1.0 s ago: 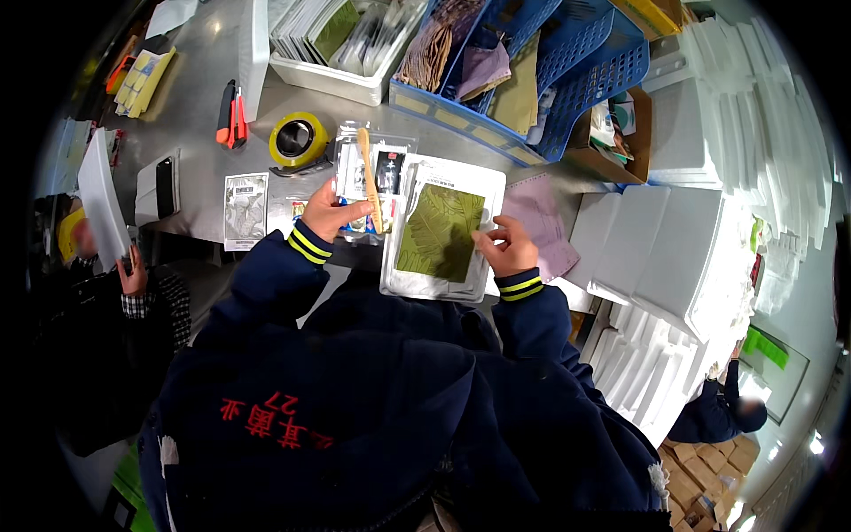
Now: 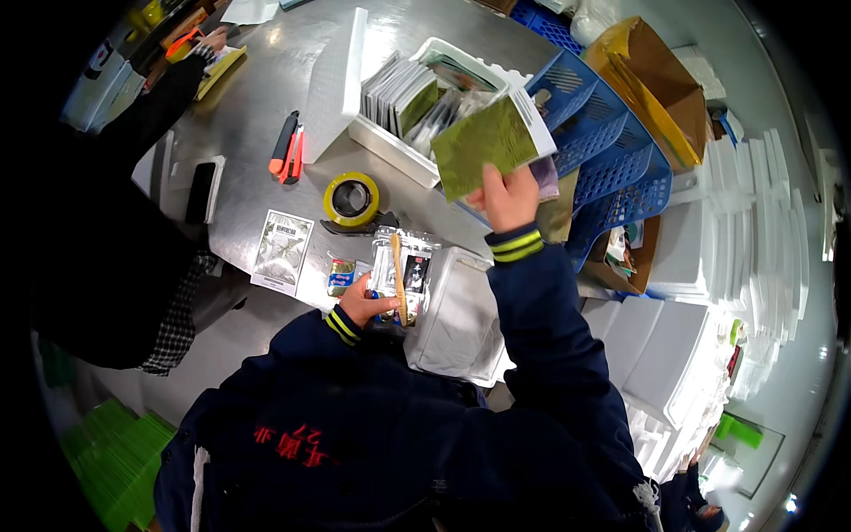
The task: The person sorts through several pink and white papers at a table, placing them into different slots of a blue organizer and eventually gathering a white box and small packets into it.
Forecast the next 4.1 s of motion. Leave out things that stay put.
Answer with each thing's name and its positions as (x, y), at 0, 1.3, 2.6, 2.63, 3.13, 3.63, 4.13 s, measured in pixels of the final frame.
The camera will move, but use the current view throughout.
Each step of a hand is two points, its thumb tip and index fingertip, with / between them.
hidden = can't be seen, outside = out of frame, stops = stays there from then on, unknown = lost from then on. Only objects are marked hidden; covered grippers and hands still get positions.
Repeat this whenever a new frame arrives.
clear bag of sauce packets with wooden knife: (400, 277) (381, 283) (488, 352) stops
green and red Matsutake booklet: hidden (593, 160) (562, 292) (570, 284) (560, 264) (537, 274) (572, 260)
left hand: (396, 303)/(398, 276) (375, 307)/(380, 276) (455, 267)/(456, 236) (449, 258)/(448, 227) (491, 301)/(495, 273) (491, 304)/(490, 289) (489, 302)/(494, 284)
right hand: (487, 167)/(489, 159) (639, 230)/(646, 218) (553, 317)/(564, 287) (561, 311)/(574, 282) (554, 276)/(560, 260) (532, 286)/(530, 277) (561, 284)/(574, 259)

